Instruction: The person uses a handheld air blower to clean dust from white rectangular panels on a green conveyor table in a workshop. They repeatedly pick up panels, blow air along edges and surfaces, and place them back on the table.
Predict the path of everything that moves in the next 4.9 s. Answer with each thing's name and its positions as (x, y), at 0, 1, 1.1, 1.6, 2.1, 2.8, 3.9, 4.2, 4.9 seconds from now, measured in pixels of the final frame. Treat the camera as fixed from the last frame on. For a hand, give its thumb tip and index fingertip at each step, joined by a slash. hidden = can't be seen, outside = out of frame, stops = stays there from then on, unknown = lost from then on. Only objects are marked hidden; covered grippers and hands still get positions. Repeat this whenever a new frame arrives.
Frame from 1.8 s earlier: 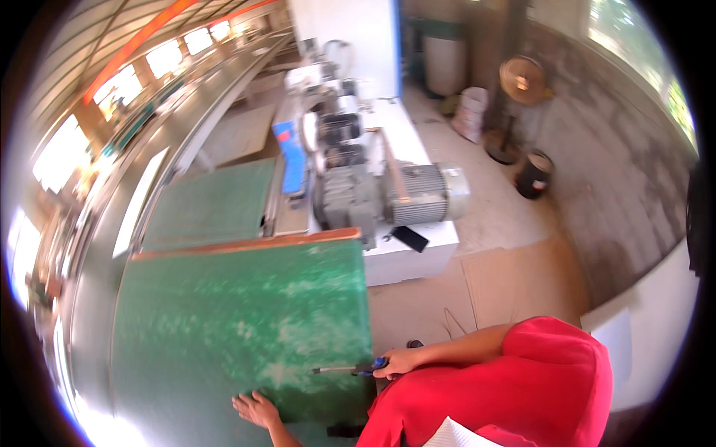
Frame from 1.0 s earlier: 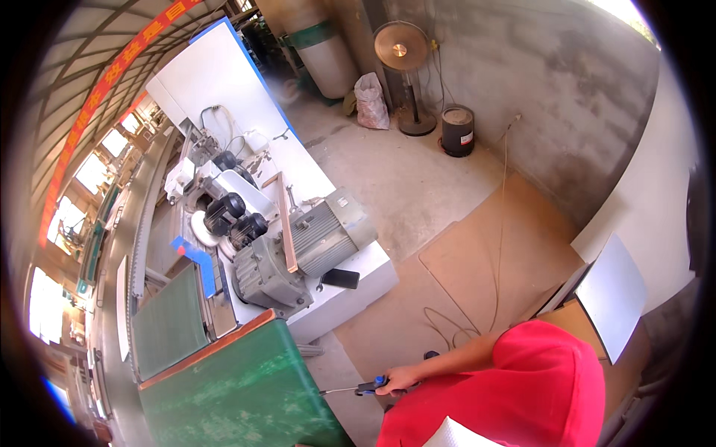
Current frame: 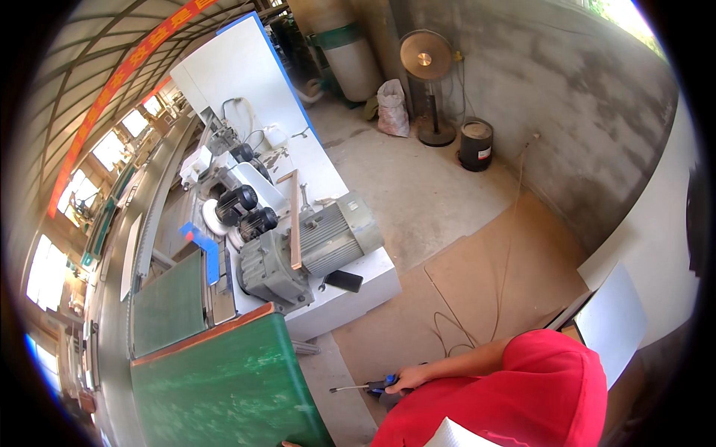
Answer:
blue and black air blow gun: (377, 386) (393, 393) (395, 391) (397, 386) (399, 381) (446, 342) (435, 355) stops
right hand: (385, 392)/(404, 394) (411, 392)/(410, 396) (411, 392)/(410, 396) (409, 389)/(415, 389) (407, 385)/(414, 384) (450, 352)/(461, 351) (440, 364)/(449, 362) stops

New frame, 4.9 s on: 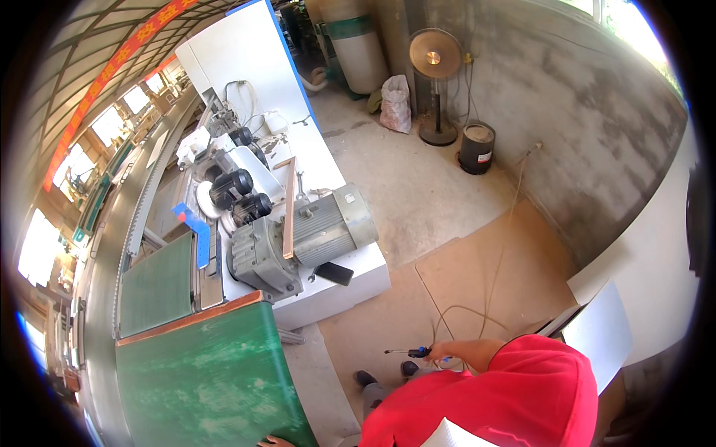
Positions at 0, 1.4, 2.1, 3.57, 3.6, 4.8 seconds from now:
blue and black air blow gun: (417, 352) (412, 159) (377, 103) (365, 65) (365, 65) (371, 65)
left hand: (268, 437)/(259, 442) (438, 180)/(436, 185) (380, 116)/(381, 116) (368, 66)/(367, 68) stops
right hand: (422, 361)/(430, 361) (412, 157)/(407, 163) (404, 83)/(404, 84) outside stops

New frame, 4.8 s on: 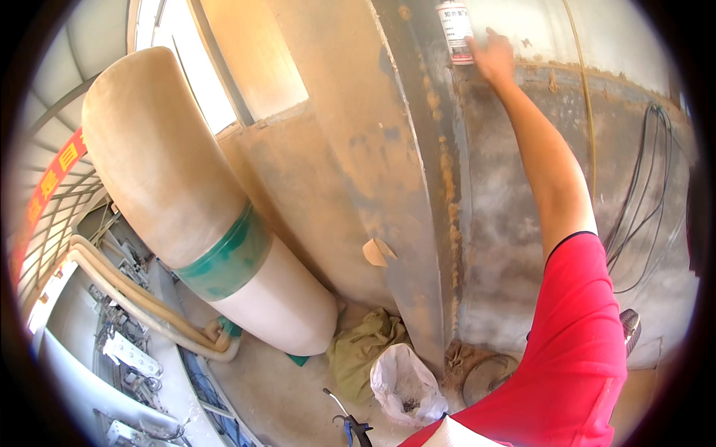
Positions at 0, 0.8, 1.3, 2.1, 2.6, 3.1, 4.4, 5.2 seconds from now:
blue and black air blow gun: (355, 426) outside hidden hidden hidden hidden hidden hidden
left hand: (360, 435)/(356, 438) outside outside unknown
right hand: (465, 39)/(489, 26) (226, 425)/(214, 430) unknown

